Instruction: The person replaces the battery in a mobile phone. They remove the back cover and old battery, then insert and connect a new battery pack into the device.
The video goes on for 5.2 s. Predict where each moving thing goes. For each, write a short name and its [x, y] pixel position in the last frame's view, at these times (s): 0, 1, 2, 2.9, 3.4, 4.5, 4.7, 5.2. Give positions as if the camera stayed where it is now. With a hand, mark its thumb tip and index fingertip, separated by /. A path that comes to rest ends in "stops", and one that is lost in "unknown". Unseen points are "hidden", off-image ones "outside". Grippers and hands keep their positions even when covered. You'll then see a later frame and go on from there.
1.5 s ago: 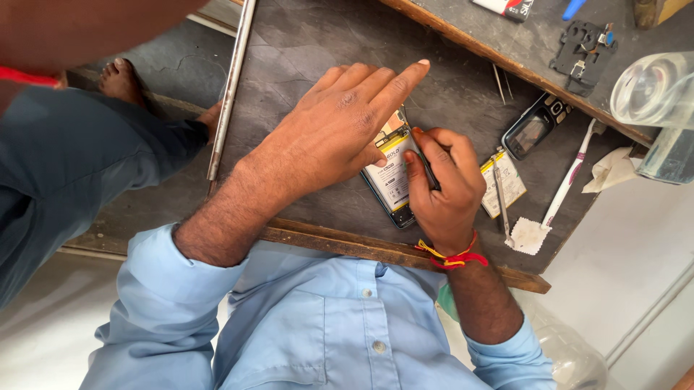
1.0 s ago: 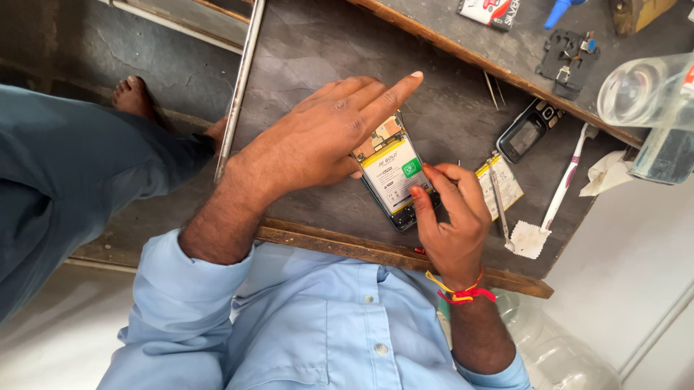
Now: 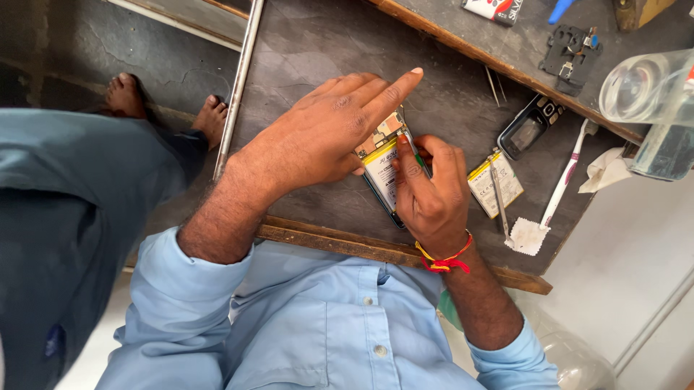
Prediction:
left hand: [363, 154]/[413, 67] [366, 148]/[411, 66] [362, 152]/[409, 69] [362, 151]/[405, 69] [365, 147]/[403, 66] stops
right hand: [398, 161]/[400, 134] [386, 159]/[401, 132] [384, 155]/[395, 130] [409, 155]/[413, 139] [399, 138]/[397, 123] [391, 136]/[405, 121] [389, 135]/[403, 117] [389, 132]/[403, 110]

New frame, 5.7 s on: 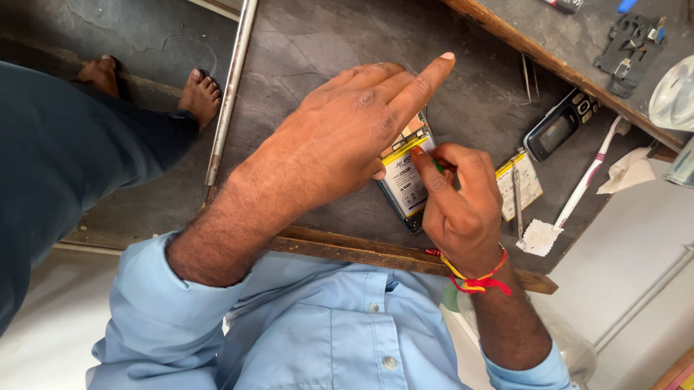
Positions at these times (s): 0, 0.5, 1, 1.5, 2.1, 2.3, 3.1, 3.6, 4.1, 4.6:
opened smartphone with battery: [407, 170] [400, 170] [400, 172] [402, 170] [403, 166] [401, 166] [401, 151] [409, 165] [404, 164] [401, 164]
left hand: [384, 147]/[443, 55] [386, 142]/[440, 53] [389, 140]/[442, 53] [389, 137]/[440, 53] [395, 131]/[436, 54] [396, 131]/[437, 53] [393, 134]/[430, 70] [411, 130]/[427, 94] [405, 130]/[425, 94] [404, 128]/[424, 88]
right hand: [441, 175]/[419, 148] [432, 169]/[410, 136] [431, 178]/[409, 137] [436, 180]/[416, 143] [435, 145]/[438, 133] [422, 138]/[433, 126] [429, 147]/[439, 130] [421, 146]/[432, 134] [413, 143]/[428, 125] [418, 142]/[428, 128]

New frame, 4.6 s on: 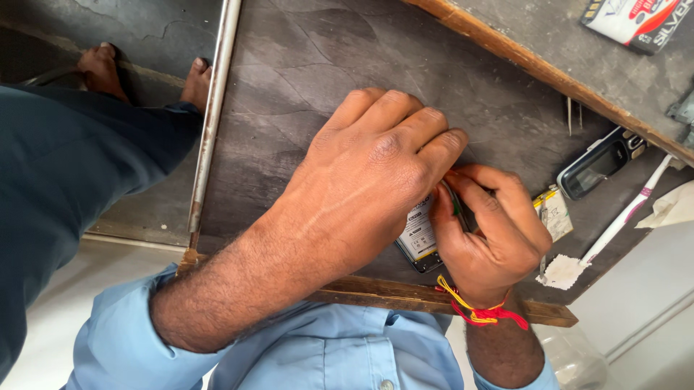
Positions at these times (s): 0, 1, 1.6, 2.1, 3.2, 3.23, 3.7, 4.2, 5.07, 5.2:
opened smartphone with battery: [420, 222] [422, 220] [423, 222] [420, 222] [418, 218] [418, 218] [418, 219] [417, 220] [408, 238] [408, 238]
left hand: [426, 177]/[454, 134] [424, 172]/[453, 135] [428, 173]/[456, 128] [421, 164]/[476, 108] [408, 164]/[464, 112] [408, 163]/[464, 113] [408, 163]/[460, 112] [419, 165]/[459, 110] [432, 199]/[461, 112] [432, 201]/[460, 113]
right hand: [440, 182]/[455, 170] [443, 188]/[454, 173] [439, 185]/[452, 170] [435, 185]/[449, 171] [440, 179]/[450, 164] [439, 179]/[450, 163] [439, 181]/[452, 169] [444, 179]/[455, 166] [403, 218]/[437, 180] [405, 220]/[439, 180]

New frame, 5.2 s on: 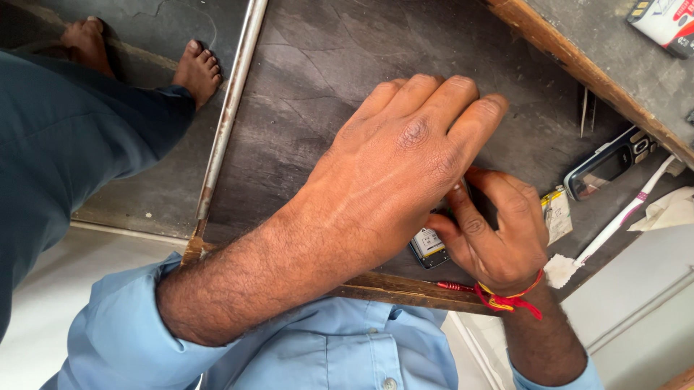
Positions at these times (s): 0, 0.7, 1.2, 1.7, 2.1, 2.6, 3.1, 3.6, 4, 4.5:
opened smartphone with battery: [428, 235] [432, 224] [432, 220] [432, 221] [433, 223] [433, 225] [445, 221] [450, 219] [453, 218] [458, 218]
left hand: [451, 198]/[491, 108] [445, 176]/[484, 108] [448, 172]/[482, 108] [443, 169]/[484, 108] [444, 167]/[486, 107] [446, 167]/[486, 107] [431, 165]/[494, 109] [453, 166]/[501, 107] [454, 177]/[502, 110] [458, 168]/[509, 113]
right hand: [417, 217]/[453, 177] [436, 231]/[453, 183] [440, 228]/[457, 181] [441, 225]/[458, 181] [441, 221]/[459, 178] [440, 220]/[457, 182] [461, 191]/[480, 176] [454, 189]/[472, 179] stops

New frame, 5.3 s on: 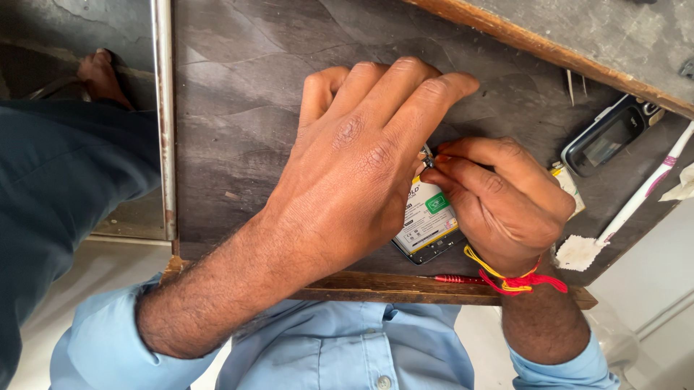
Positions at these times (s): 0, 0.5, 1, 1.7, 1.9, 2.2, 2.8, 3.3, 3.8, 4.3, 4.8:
opened smartphone with battery: [424, 208] [421, 207] [415, 216] [415, 210] [420, 207] [418, 212] [418, 209] [426, 209] [411, 218] stops
left hand: [408, 150]/[470, 79] [406, 152]/[468, 75] [403, 150]/[465, 74] [403, 146]/[465, 75] [402, 142]/[465, 76] [411, 135]/[469, 70] [409, 143]/[468, 75] [407, 141]/[472, 69] [401, 149]/[460, 73] [399, 149]/[459, 71] [397, 161]/[452, 73]
right hand: [422, 169]/[446, 153] [423, 189]/[442, 165] [408, 196]/[432, 162] [416, 195]/[442, 164] [433, 172]/[452, 158] [430, 168]/[446, 158] [433, 166]/[445, 155] [441, 162]/[448, 153] [415, 184]/[427, 162] [413, 186]/[426, 163] [408, 187]/[430, 161]

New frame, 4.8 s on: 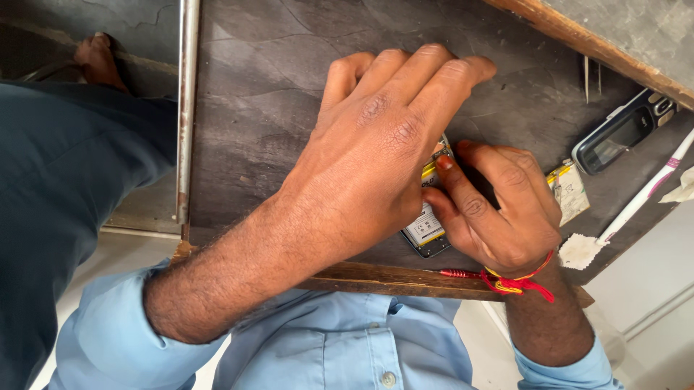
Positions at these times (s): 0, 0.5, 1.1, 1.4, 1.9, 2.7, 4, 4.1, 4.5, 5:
opened smartphone with battery: [427, 208] [422, 219] [419, 210] [424, 209] [436, 199] [459, 226] [434, 268] [439, 272] [442, 275] [439, 261]
left hand: [415, 154]/[482, 66] [424, 156]/[478, 70] [431, 163]/[470, 73] [410, 154]/[467, 78] [428, 159]/[467, 68] [461, 97]/[456, 34] [343, 222]/[500, 207] [347, 236]/[503, 208] [367, 264]/[508, 214] [379, 232]/[507, 205]
right hand: [423, 181]/[447, 156] [417, 191]/[440, 152] [415, 220]/[442, 157] [451, 176]/[468, 153] [403, 214]/[471, 156] [428, 246]/[531, 204] [469, 237]/[502, 228] [468, 235]/[504, 227] [472, 235]/[502, 224] [476, 235]/[492, 228]

